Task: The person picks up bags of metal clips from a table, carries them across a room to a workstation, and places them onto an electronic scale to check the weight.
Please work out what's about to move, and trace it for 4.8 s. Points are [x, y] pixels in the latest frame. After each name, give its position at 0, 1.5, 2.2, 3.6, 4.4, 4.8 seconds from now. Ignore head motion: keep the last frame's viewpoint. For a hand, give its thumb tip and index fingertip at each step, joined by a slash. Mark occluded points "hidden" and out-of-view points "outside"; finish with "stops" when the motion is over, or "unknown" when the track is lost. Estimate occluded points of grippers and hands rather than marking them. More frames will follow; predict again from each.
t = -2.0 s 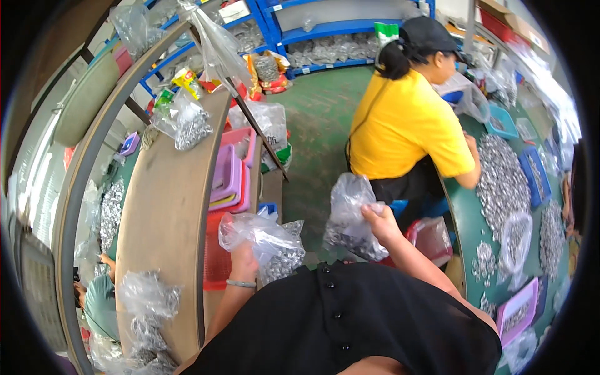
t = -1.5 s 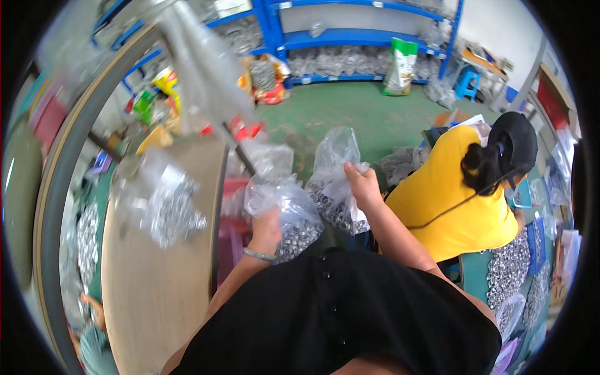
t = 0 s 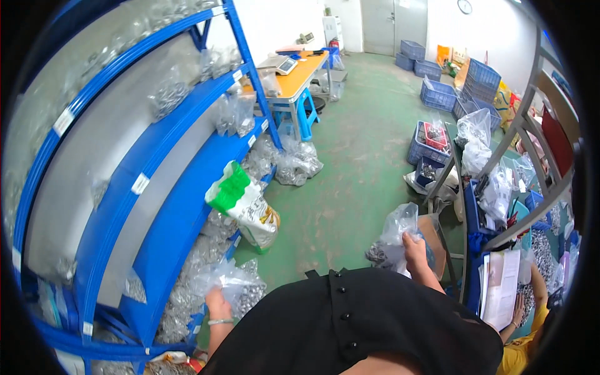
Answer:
large clear bag of metal clips: [234, 289] [298, 77] [287, 76] [291, 80] stops
clear bag of metal clips with white label: [396, 244] [343, 73] [289, 81] [296, 83] [298, 80] [304, 77]
left hand: [219, 284]/[214, 276] [290, 74]/[285, 74] [286, 79]/[281, 81] [300, 73]/[302, 75] [302, 66]/[306, 66] [305, 66]/[308, 65]
right hand: [405, 233]/[404, 235] [339, 58]/[340, 61] [285, 67]/[285, 71] [304, 69]/[302, 70] [307, 69]/[305, 72] [311, 63]/[311, 65]

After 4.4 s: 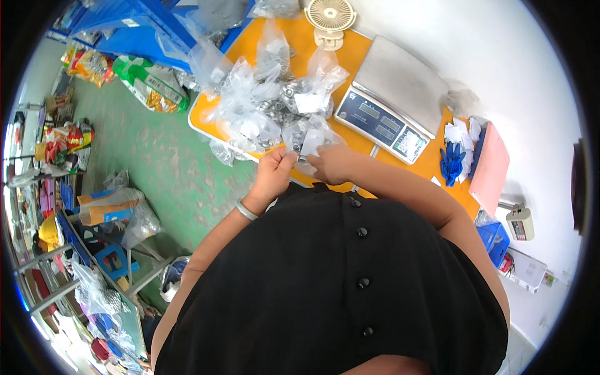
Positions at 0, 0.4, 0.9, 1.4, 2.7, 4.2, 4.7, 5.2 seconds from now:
clear bag of metal clips with white label: [307, 139] [324, 160] [327, 163] [326, 159] [334, 153] stops
left hand: [294, 154]/[290, 166] [310, 168]/[307, 176] [303, 169]/[299, 177] [301, 154]/[293, 170] [258, 173]/[255, 187] [262, 175]/[254, 190] [300, 135]/[294, 135] [328, 138]/[325, 121]
right hand: [321, 173]/[321, 165] [353, 194]/[356, 191] [410, 175]/[407, 176] [429, 132]/[421, 131] [422, 114]/[415, 113] [412, 123]/[405, 122] [422, 129]/[415, 130] [442, 139]/[433, 136]

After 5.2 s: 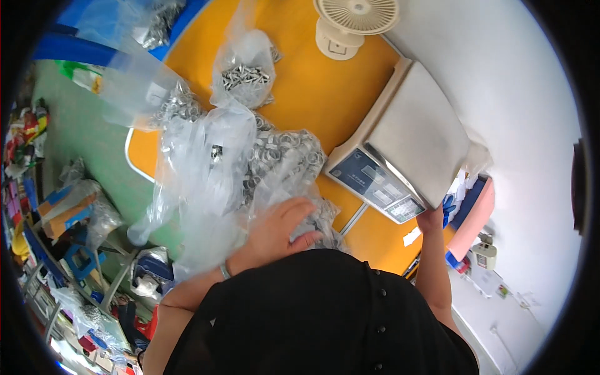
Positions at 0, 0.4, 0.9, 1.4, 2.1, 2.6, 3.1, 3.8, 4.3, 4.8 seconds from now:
electronic scale: [403, 145] [403, 145] [403, 145] [400, 148] [360, 85] [371, 57] [377, 52] [368, 63] [372, 128] [411, 154]
left hand: [315, 232]/[313, 204] [294, 220]/[305, 201] [292, 211]/[304, 200] [345, 112]/[343, 113] [370, 62]/[356, 81] [385, 62]/[345, 64] [384, 70]/[358, 73] [380, 57]/[347, 62] [354, 68]/[349, 96] [362, 154]/[371, 152]
right hand: [437, 192]/[428, 184] [437, 200]/[428, 193] [437, 202]/[427, 195] [424, 198]/[416, 189] [409, 215]/[411, 197] [419, 224]/[423, 203] [424, 227]/[428, 206] [425, 226]/[429, 206] [426, 218]/[422, 202] [455, 224]/[437, 207]

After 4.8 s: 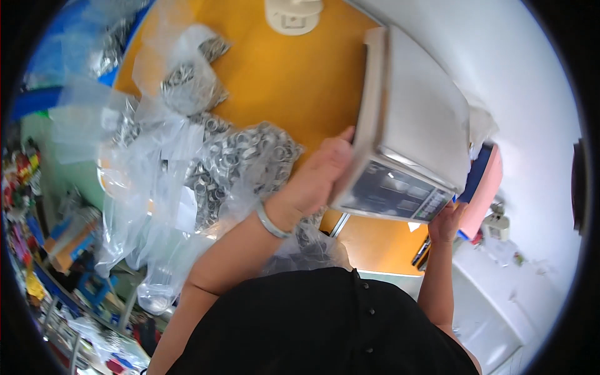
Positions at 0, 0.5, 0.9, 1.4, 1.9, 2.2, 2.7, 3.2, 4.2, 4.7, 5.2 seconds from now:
clear bag of metal clips with white label: [307, 244] [307, 244] [307, 244] [307, 244] [307, 244] [307, 244] [307, 244] [307, 244] [307, 244] [290, 224] [290, 227]
electronic scale: [403, 131] [427, 126] [433, 124] [443, 130] [442, 125] [418, 130] [401, 133] [396, 130] [401, 138] stops
left hand: [343, 140]/[357, 135] [358, 168]/[365, 144] [359, 170]/[371, 148] [361, 176]/[375, 144] [377, 174]/[387, 142] [380, 149]/[381, 143] [326, 109]/[353, 122] [315, 83]/[333, 106] [262, 293]/[242, 285] [253, 270]/[230, 269] [263, 270]/[257, 274]
right hand: [466, 204]/[443, 188] [476, 201]/[454, 187] [472, 193]/[454, 179] [469, 188]/[451, 174] [470, 194]/[450, 178] [467, 202]/[445, 188] [447, 203]/[427, 187] [430, 192]/[409, 179] [372, 238]/[367, 240] [343, 268]/[346, 254] [326, 264]/[331, 244]

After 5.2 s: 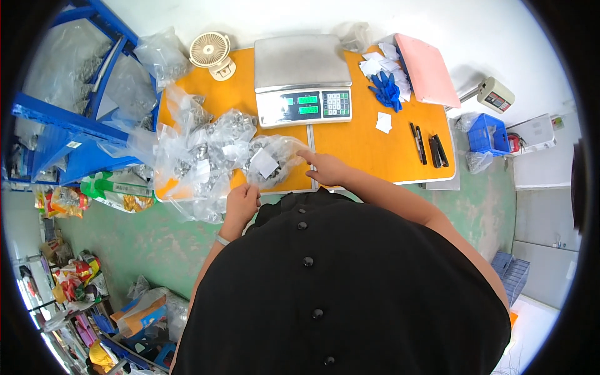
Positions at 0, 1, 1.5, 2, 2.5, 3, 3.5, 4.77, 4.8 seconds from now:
left hand: [255, 185]/[257, 197] [258, 188]/[256, 204] [260, 193]/[257, 210] [263, 194]/[260, 211] [264, 198]/[262, 214] stops
right hand: [308, 173]/[301, 156] [346, 166]/[336, 143] [347, 146]/[345, 122] stops

